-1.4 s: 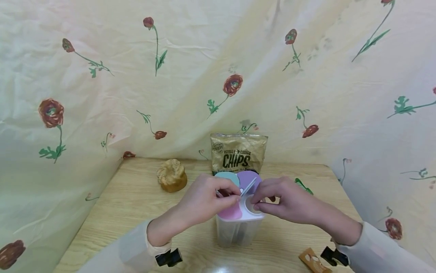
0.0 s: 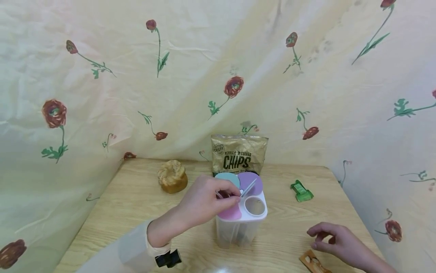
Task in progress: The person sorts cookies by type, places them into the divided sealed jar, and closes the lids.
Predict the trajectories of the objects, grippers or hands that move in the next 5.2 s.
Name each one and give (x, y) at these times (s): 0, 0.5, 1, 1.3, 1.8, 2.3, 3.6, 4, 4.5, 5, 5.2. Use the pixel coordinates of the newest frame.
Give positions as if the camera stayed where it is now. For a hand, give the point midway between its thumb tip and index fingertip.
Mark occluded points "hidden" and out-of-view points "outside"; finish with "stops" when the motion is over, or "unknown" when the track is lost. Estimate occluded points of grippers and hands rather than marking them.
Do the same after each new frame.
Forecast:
orange wrapped cookie packet: (314, 263) (314, 263) (313, 263) (313, 263) (309, 251) (301, 216) (253, 204) (249, 205) (250, 207) hidden hidden
right hand: (317, 238) (319, 252) (317, 255) (318, 256) (316, 243) (309, 212) (266, 202) (258, 209) (260, 209) (265, 206) (267, 186)

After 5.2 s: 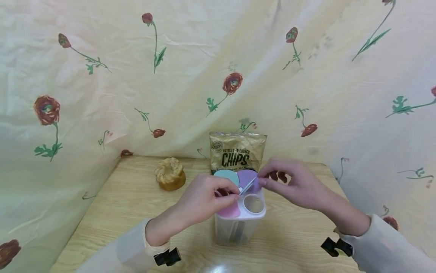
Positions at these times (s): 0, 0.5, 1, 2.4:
light blue flip lid of the divided jar: (247, 187) (248, 189) (251, 195) (253, 204)
left hand: (246, 197) (242, 194) (225, 180) (227, 184)
right hand: (266, 184) (263, 184) (271, 194) (261, 195)

